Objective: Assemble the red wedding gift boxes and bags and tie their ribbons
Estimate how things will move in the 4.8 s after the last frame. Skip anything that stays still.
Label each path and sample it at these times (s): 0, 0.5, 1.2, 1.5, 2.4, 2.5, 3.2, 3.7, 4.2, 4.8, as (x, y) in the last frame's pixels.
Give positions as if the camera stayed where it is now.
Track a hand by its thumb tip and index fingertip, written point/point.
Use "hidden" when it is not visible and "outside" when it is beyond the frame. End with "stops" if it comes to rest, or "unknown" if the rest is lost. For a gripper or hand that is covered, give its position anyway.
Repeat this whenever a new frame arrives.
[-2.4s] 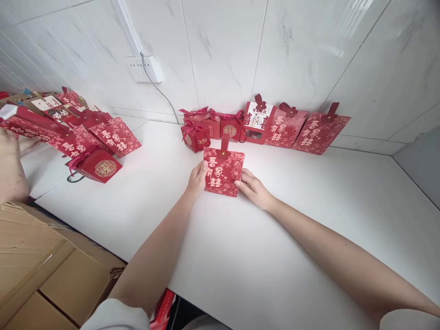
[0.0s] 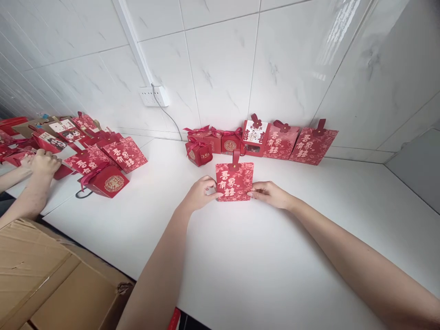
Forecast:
red floral triangular gift bag with ribbon loop: (234, 182) (235, 183) (236, 186) (237, 187) (236, 193) (236, 193) (239, 197) stops
left hand: (223, 193)/(217, 192) (225, 185)/(225, 176) (228, 191)/(228, 180) (228, 189)/(228, 181) (219, 175)/(220, 180) (219, 175)/(218, 183) (234, 181)/(233, 184) (238, 182)/(231, 189) (235, 180)/(228, 188) (221, 174)/(224, 183)
right hand: (250, 193)/(255, 198) (249, 190)/(246, 178) (250, 186)/(246, 178) (251, 185)/(249, 180) (254, 175)/(254, 183) (255, 175)/(255, 182) (244, 181)/(243, 181) (241, 183)/(242, 188) (246, 180)/(247, 189) (245, 180)/(245, 180)

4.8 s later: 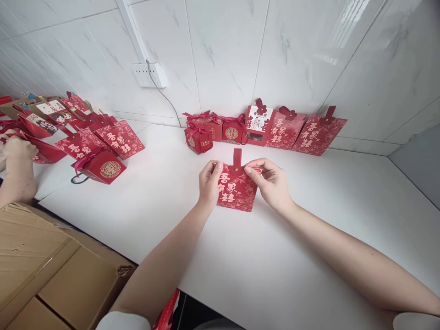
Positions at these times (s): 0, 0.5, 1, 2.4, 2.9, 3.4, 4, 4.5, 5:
red floral triangular gift bag with ribbon loop: (237, 188) (237, 187) (239, 172) (244, 168) (237, 163) (234, 167) (235, 173) (234, 170) (235, 168)
left hand: (222, 161)/(224, 171) (214, 161)/(215, 180) (217, 164)/(218, 168) (227, 167)/(235, 175) (221, 164)/(227, 171) (218, 161)/(223, 166) (221, 165)/(220, 155) (225, 181)/(228, 164) (227, 171)/(227, 170)
right hand: (247, 168)/(246, 168) (246, 168)/(245, 171) (259, 166)/(254, 167) (258, 164)/(254, 173) (251, 167)/(245, 176) (251, 173)/(246, 176) (258, 164)/(258, 157) (245, 182)/(241, 168) (245, 176)/(247, 164)

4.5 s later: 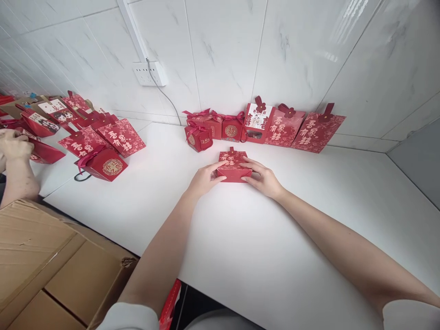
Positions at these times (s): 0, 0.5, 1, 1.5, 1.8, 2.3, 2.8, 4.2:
red floral triangular gift bag with ribbon loop: (234, 167) (234, 165) (230, 157) (235, 160) (237, 161) (238, 161) (231, 155) (233, 166)
left hand: (224, 178)/(227, 161) (226, 168)/(226, 167) (236, 179)/(228, 170) (235, 178)/(234, 175) (239, 183)/(232, 183) (239, 184)/(229, 182) (221, 161)/(228, 165) (231, 186)/(233, 177)
right hand: (244, 179)/(240, 165) (244, 173)/(246, 161) (239, 183)/(238, 165) (246, 170)/(243, 167) (251, 169)/(257, 178) (251, 171)/(255, 179) (254, 165)/(249, 160) (243, 177)/(247, 172)

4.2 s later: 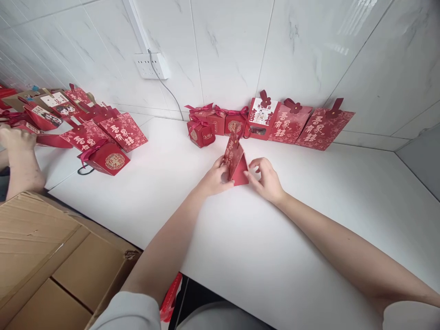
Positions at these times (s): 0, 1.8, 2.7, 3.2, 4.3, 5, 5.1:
red floral triangular gift bag with ribbon loop: (236, 162) (232, 162) (238, 170) (242, 174) stops
right hand: (246, 174)/(250, 168) (244, 175)/(246, 181) (258, 161)/(261, 154) (256, 165)/(248, 163) (254, 165)/(247, 161) (256, 164)/(252, 159) (256, 163)/(255, 157)

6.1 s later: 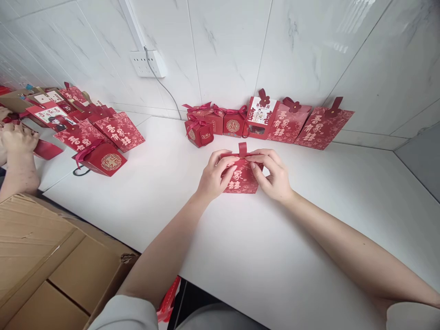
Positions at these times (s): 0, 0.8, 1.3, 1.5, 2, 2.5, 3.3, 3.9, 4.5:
left hand: (234, 168)/(239, 160) (240, 170)/(231, 151) (242, 168)/(238, 166) (241, 167)/(238, 167) (242, 167)/(235, 158) (240, 168)/(235, 169) (240, 166)/(236, 168) (221, 156)/(229, 160) (225, 159)/(222, 163)
right hand: (253, 165)/(246, 161) (250, 167)/(254, 155) (247, 166)/(249, 159) (247, 166)/(248, 161) (246, 167)/(247, 163) (244, 167)/(245, 163) (245, 167)/(248, 167) (253, 161)/(252, 153) (253, 162)/(251, 157)

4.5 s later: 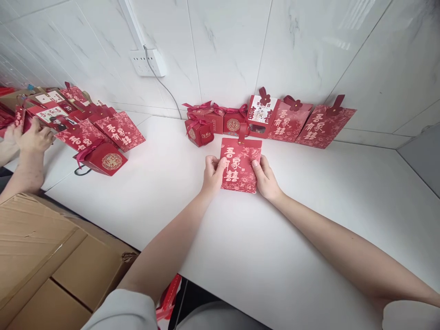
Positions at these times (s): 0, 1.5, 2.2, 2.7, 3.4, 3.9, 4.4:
red floral triangular gift bag with ribbon loop: (240, 165) (222, 158) (237, 155) (227, 155) (234, 155) (234, 157) (238, 161)
left hand: (225, 158)/(222, 162) (208, 151)/(212, 156) (226, 174)/(222, 169) (234, 175)/(213, 144) (229, 159)/(233, 153) (229, 161)/(236, 153) (228, 165)/(225, 166)
right hand: (253, 161)/(251, 157) (252, 164)/(254, 175) (254, 164)/(259, 163) (246, 170)/(242, 170) (242, 175)/(245, 150) (241, 175)/(240, 154) (255, 159)/(256, 162)

